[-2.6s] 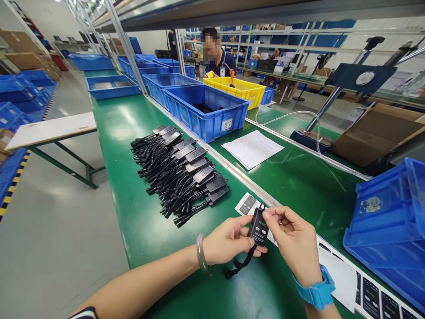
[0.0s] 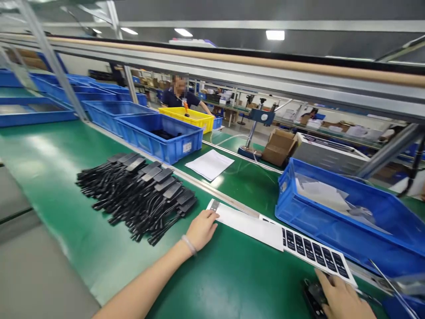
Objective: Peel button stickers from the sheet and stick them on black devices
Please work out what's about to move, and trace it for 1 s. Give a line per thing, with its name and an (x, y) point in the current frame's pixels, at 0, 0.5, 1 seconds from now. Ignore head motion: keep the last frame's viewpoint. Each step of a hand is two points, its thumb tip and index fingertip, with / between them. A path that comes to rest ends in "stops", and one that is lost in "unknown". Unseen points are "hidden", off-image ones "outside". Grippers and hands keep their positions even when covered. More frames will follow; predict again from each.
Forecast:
black button sticker: (214, 206) (213, 208) (235, 191)
left hand: (216, 224)/(221, 218) (239, 255)/(240, 226) (191, 205)/(192, 199)
right hand: (327, 287)/(309, 263) (219, 203)/(218, 204) (247, 192)/(247, 193)

